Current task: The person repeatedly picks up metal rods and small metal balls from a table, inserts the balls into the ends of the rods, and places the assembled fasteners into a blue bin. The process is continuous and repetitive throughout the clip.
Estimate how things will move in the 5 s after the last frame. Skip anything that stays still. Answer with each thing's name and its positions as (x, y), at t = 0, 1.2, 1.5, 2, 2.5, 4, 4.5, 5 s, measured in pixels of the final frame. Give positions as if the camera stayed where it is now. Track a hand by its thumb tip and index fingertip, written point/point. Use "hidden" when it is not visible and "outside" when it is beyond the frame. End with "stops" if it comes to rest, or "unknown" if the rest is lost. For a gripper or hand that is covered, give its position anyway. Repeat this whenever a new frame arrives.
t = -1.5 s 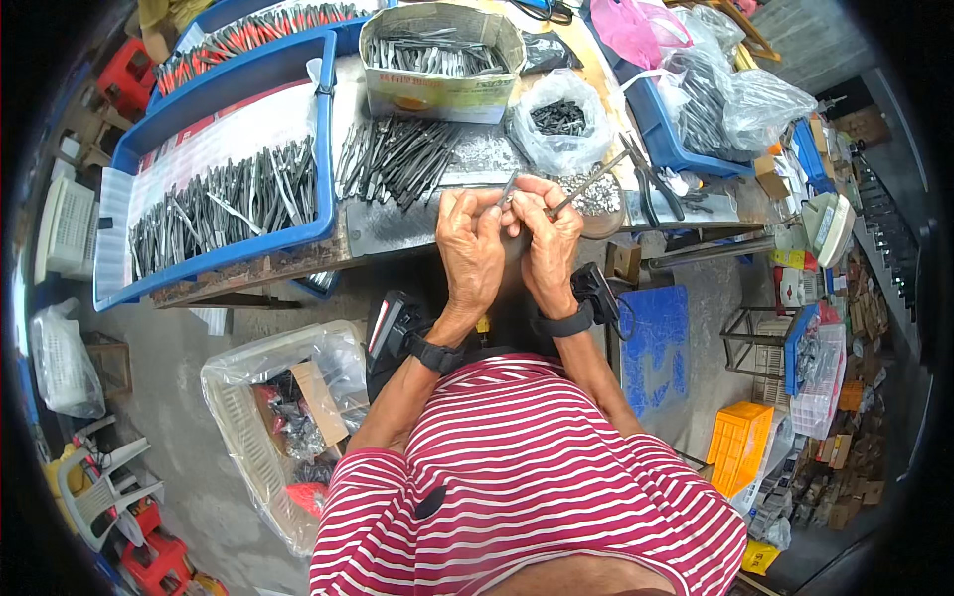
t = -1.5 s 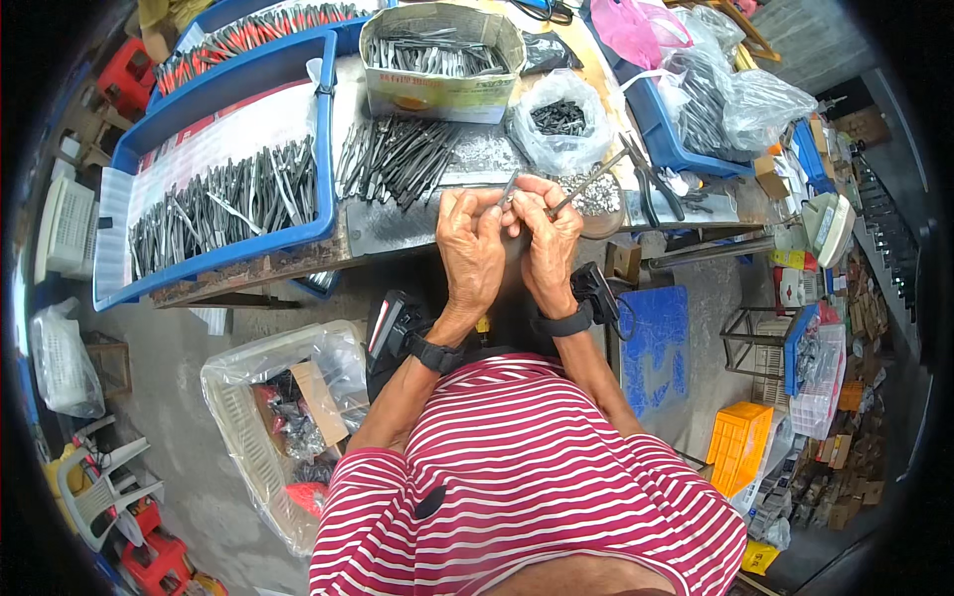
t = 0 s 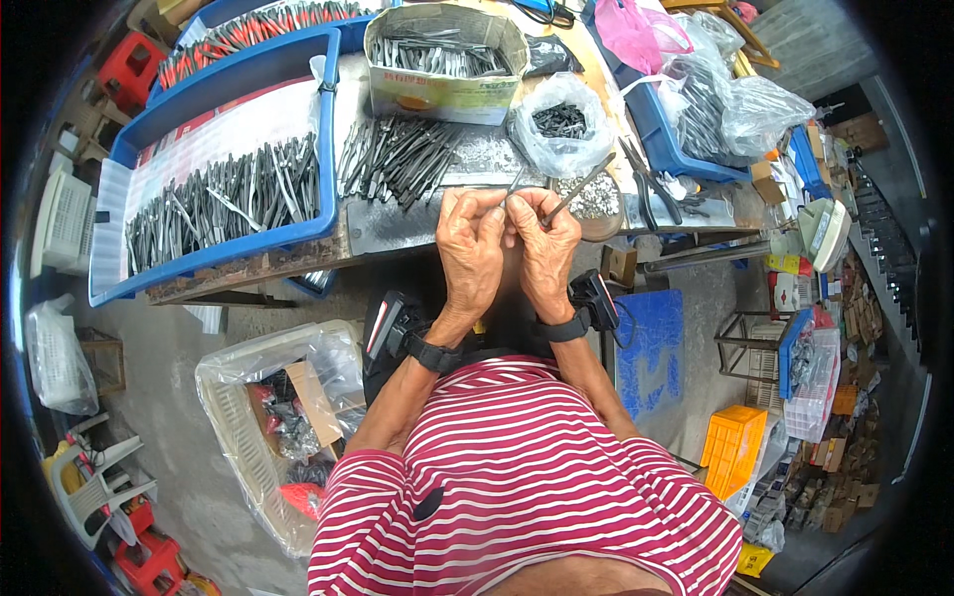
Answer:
screwdriver with dark handle: (555, 213) (542, 200) (546, 199) (544, 201) (539, 198) (543, 189) (537, 190) (533, 169)
thin dark metal rod: (507, 197) (511, 193) (511, 193) (500, 197) (508, 195) (501, 194) (516, 191) (488, 170)
left hand: (499, 209)/(503, 200) (500, 209)/(502, 198) (499, 213)/(504, 203) (494, 211)/(497, 202) (500, 210)/(502, 200) (499, 208)/(497, 183) (515, 218)/(512, 189) (486, 189)/(486, 164)
right hand: (513, 200)/(513, 201) (516, 196)/(508, 181) (521, 195)/(513, 178) (512, 202)/(512, 191) (512, 198)/(509, 204) (508, 204)/(515, 193) (523, 190)/(529, 197) (519, 184)/(519, 190)

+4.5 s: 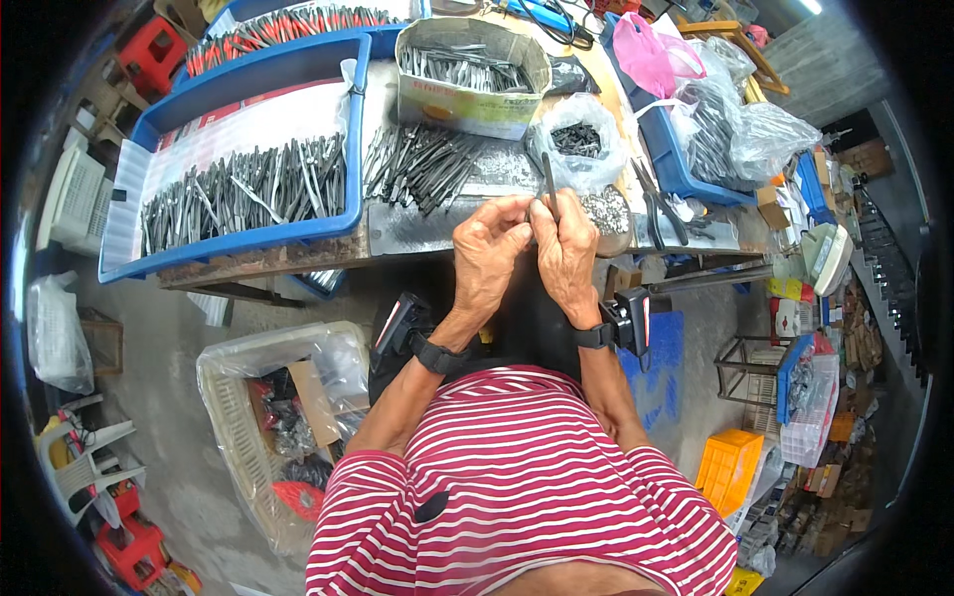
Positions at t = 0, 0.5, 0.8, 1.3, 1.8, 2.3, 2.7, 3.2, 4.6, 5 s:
screwdriver with dark handle: (553, 204) (550, 184) (568, 200) (568, 201) (577, 216) (607, 172) (570, 136) (570, 137) (602, 188) (609, 203)
thin dark metal rod: (532, 204) (507, 182) (452, 128) hidden hidden hidden hidden hidden hidden hidden
left hand: (530, 230)/(529, 202) (504, 201)/(506, 176) (441, 152)/(444, 134) (434, 119)/(438, 105) (450, 43)/(457, 35) (458, 55)/(462, 54) (470, 52)/(475, 51) (470, 55)/(474, 54) (553, 167)/(549, 157) (560, 190)/(554, 178)
right hand: (540, 203)/(545, 210) (536, 197)/(535, 203) (547, 205)/(544, 209) (546, 212)/(543, 217) (557, 218)/(552, 226) (590, 176)/(583, 185) (574, 152)/(564, 141) (570, 151)/(562, 141) (561, 189)/(558, 184) (569, 190)/(567, 183)

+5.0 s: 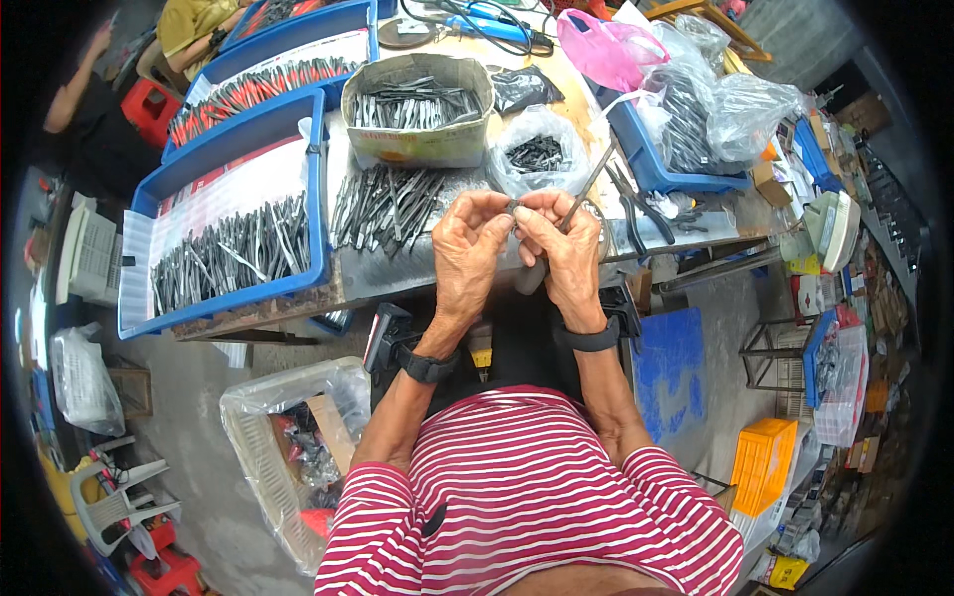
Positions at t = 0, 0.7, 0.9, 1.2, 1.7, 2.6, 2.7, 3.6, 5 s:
screwdriver with dark handle: (566, 219) (580, 222) (577, 223) (575, 222) (572, 223) (563, 236) (564, 237) (559, 247) (601, 272)
thin dark metal rod: (505, 209) (517, 240) (516, 241) (515, 242) (510, 243) (512, 255) stops
small black end piece: (514, 206) (525, 227) (524, 228) (522, 230) (518, 231) (517, 243) (518, 244) (516, 247) hidden
left hand: (512, 215)/(506, 203) (517, 250)/(514, 235) (516, 252)/(513, 238) (517, 250)/(511, 238) (513, 252)/(508, 239) (508, 264)/(509, 257) stops
right hand: (522, 213)/(521, 205) (542, 207)/(540, 208) (537, 209)/(536, 212) (535, 209)/(535, 212) (531, 213)/(532, 214) (525, 227)/(527, 231) (525, 228)/(528, 232) (521, 235)/(527, 238) (574, 267)/(574, 252)

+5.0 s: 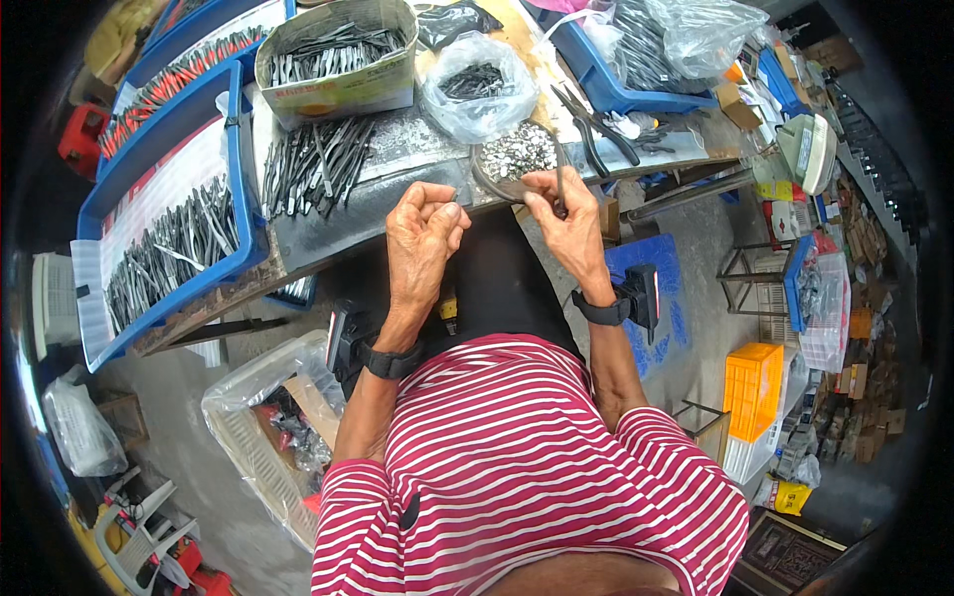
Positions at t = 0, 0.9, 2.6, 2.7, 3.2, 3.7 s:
screwdriver with dark handle: (560, 200) (534, 210) (538, 198) (536, 198) (532, 202) (529, 204)
thin dark metal rod: (453, 198) (451, 198) (480, 197) stops
left hand: (457, 201)/(457, 195) (456, 202)/(455, 195) (479, 208)/(476, 199) stops
right hand: (530, 198)/(529, 182) (520, 205)/(520, 190) (495, 188)/(492, 197) stops

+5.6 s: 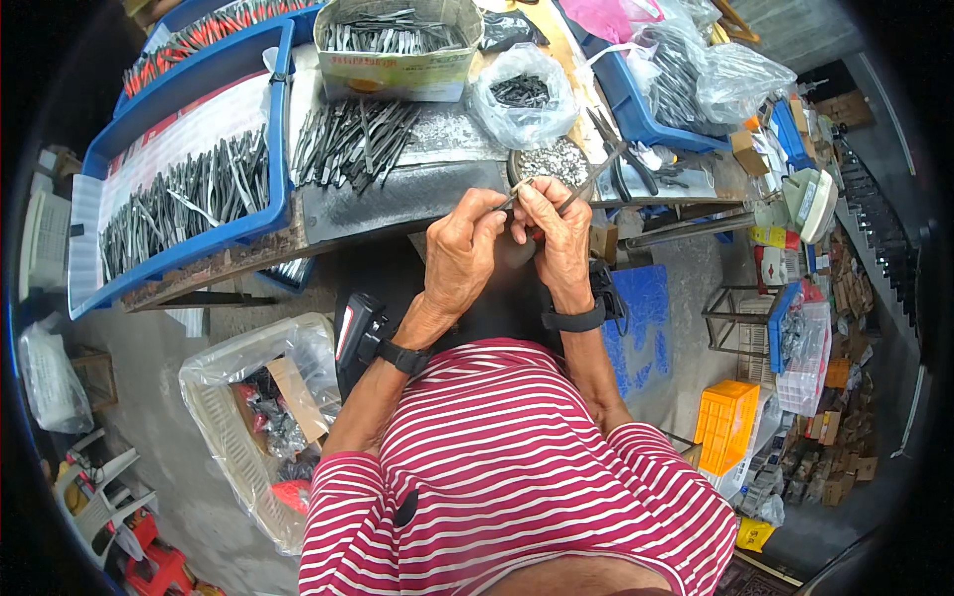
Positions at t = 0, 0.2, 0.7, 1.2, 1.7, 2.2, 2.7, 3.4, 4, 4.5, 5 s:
screwdriver with dark handle: (565, 204) (564, 203) (568, 195) (594, 129) (606, 103) (672, 121) (593, 149) (612, 200) (598, 206) (593, 209) (583, 212)
thin dark metal rod: (502, 206) (500, 202) (448, 162) (465, 171) (469, 179) (472, 179) (470, 165) (499, 198) (510, 200) stops
left hand: (495, 215)/(498, 201) (489, 209)/(494, 198) (449, 177)/(442, 168) (462, 184)/(454, 180) (464, 186)/(460, 182) (468, 188)/(464, 184) (466, 179)/(464, 172) (495, 200)/(494, 192) (504, 212)/(507, 201) stops
right hand: (528, 189)/(519, 198) (522, 187)/(512, 194) (567, 169)/(553, 154) (591, 119)/(572, 102) (572, 101)/(560, 79) (667, 114)/(649, 79) (574, 142)/(562, 133) (591, 203)/(592, 187) (596, 216)/(587, 179) (587, 221)/(577, 189) (583, 223)/(578, 195)

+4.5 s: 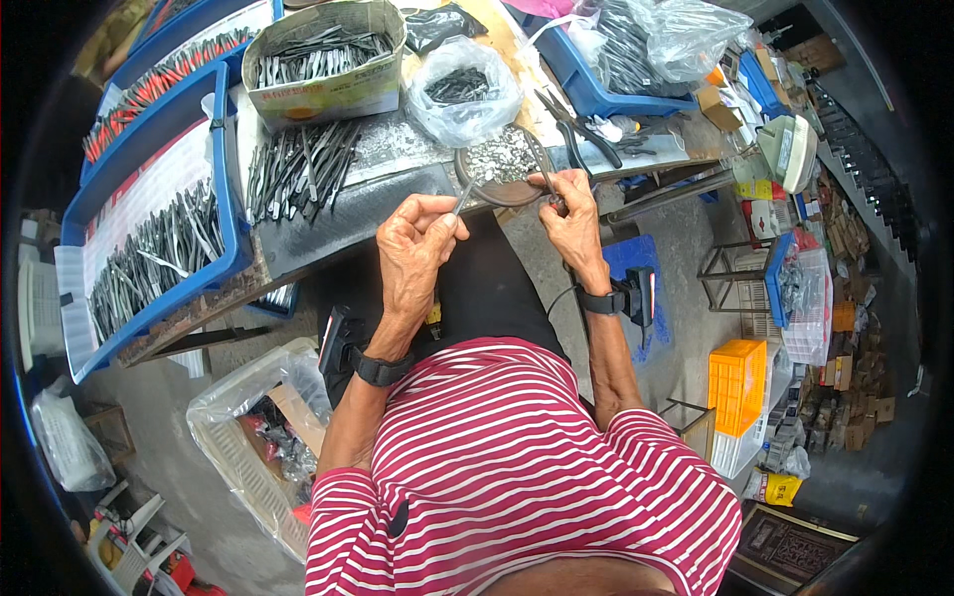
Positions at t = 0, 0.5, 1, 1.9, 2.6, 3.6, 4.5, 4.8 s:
screwdriver with dark handle: (555, 194) (545, 198) (545, 199) (513, 183) (514, 189) (493, 188) (486, 185) (478, 188)
thin dark metal rod: (461, 203) (461, 202) (460, 204) (457, 203) (456, 203) (440, 194) stops
left hand: (454, 215)/(457, 202) (454, 215)/(458, 205) (453, 217)/(455, 206) (451, 216)/(452, 203) (448, 218)/(453, 206) (433, 207)/(439, 197) stops
right hand: (551, 206)/(535, 175) (546, 209)/(537, 181) (526, 204)/(530, 197) (466, 209)/(472, 199) (464, 209)/(473, 197) (449, 188)/(460, 164) (447, 194)/(449, 186) (444, 194)/(448, 191)

